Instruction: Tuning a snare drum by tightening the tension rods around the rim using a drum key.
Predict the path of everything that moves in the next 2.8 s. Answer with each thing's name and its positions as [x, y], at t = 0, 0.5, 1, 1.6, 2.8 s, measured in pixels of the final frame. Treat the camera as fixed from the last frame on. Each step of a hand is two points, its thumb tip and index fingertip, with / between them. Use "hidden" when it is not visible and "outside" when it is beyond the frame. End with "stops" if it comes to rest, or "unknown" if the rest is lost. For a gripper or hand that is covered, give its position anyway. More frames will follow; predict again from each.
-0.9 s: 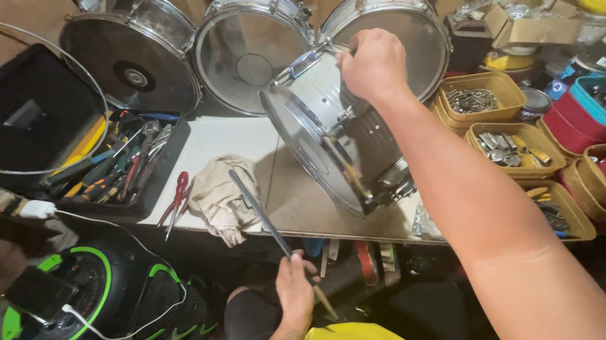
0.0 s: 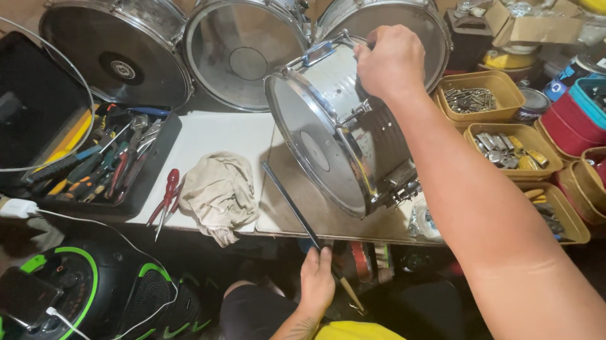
silver snare drum: [347, 128] [349, 128] [342, 128] [320, 137] [328, 222]
dark drumstick: [313, 237] [329, 239] [318, 238] [326, 241] [189, 247]
left hand: [326, 250]/[328, 261] [340, 256]/[341, 264] [334, 260]/[339, 269] [340, 268]/[340, 270] [203, 264]/[211, 267]
right hand: [358, 45]/[371, 44] [362, 46]/[374, 45] [350, 48]/[362, 45] [324, 58]/[336, 56] [358, 267]/[358, 244]

